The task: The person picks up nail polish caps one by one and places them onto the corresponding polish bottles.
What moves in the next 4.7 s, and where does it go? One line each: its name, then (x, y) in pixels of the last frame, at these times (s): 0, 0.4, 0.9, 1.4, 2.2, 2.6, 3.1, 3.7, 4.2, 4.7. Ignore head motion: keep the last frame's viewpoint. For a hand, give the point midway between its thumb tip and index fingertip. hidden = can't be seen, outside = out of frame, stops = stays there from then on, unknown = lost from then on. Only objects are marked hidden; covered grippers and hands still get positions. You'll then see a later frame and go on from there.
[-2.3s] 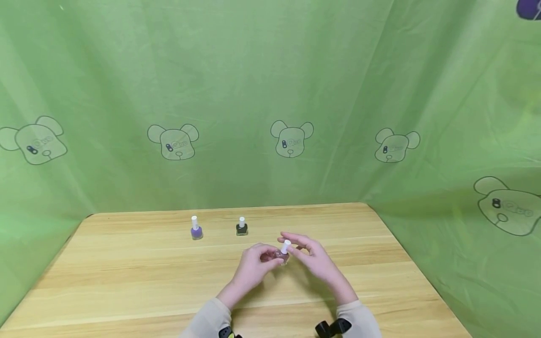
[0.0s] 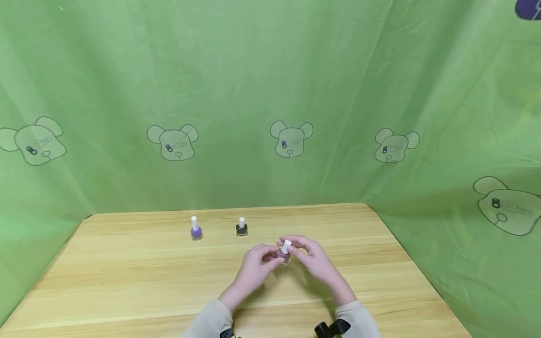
mauve nail polish bottle: (283, 256) (284, 257) (285, 257) (285, 258) (281, 254) (279, 247) (276, 240) (279, 230) (283, 225) (285, 228)
white nail polish cap: (287, 246) (287, 246) (289, 244) (290, 245) (284, 243) (281, 238) (278, 230) (282, 221) (286, 217) (288, 220)
left hand: (296, 253) (296, 254) (296, 256) (297, 256) (294, 252) (292, 245) (289, 238) (292, 228) (296, 225) (298, 226)
right hand: (296, 241) (298, 242) (299, 244) (300, 245) (308, 236) (320, 230) (342, 225) (365, 225) (371, 230) (379, 232)

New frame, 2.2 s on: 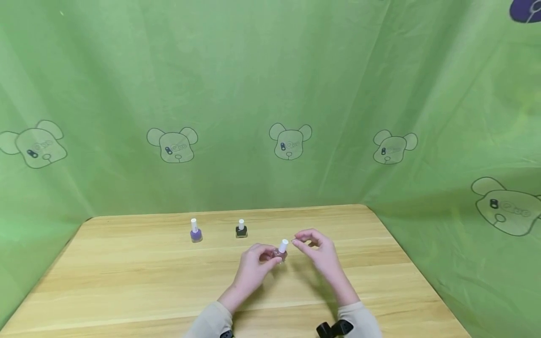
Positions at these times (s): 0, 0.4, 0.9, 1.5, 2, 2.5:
mauve nail polish bottle: (281, 255) (278, 249) (275, 241) (279, 232) (283, 227) (285, 229)
white nail polish cap: (283, 245) (281, 239) (278, 232) (281, 222) (285, 219) (287, 222)
left hand: (293, 253) (291, 247) (288, 240) (291, 229) (296, 226) (297, 228)
right hand: (307, 237) (319, 231) (341, 226) (364, 227) (370, 231) (378, 233)

